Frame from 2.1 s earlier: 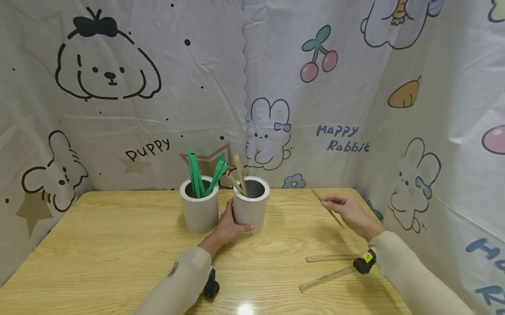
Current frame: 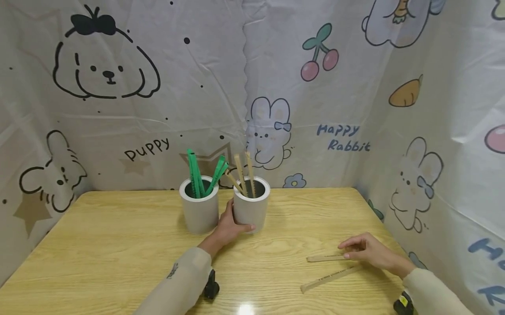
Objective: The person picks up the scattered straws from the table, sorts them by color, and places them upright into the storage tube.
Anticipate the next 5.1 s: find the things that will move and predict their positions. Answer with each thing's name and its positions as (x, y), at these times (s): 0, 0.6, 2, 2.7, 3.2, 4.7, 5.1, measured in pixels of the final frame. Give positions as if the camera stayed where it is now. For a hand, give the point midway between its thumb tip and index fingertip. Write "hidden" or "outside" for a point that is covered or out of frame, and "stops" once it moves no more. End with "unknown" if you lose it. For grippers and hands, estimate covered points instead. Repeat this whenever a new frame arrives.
brown paper-wrapped straw: (346, 257) (344, 244) (256, 176) stops
brown paper-wrapped straw: (338, 275) (338, 275) (338, 275) (338, 275) (337, 275) (311, 156) (281, 149)
right hand: (337, 249) (337, 240) (282, 188) (325, 244) (340, 265) (304, 166) (276, 158)

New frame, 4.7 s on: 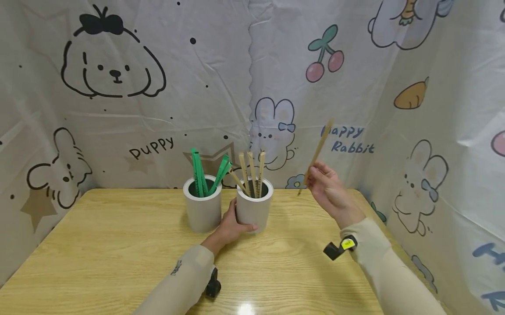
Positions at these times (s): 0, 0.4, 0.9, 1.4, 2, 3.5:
brown paper-wrapped straw: (316, 157) (285, 150) (255, 180) stops
right hand: (308, 167) (279, 159) (270, 177) (272, 182) (278, 187) (286, 212)

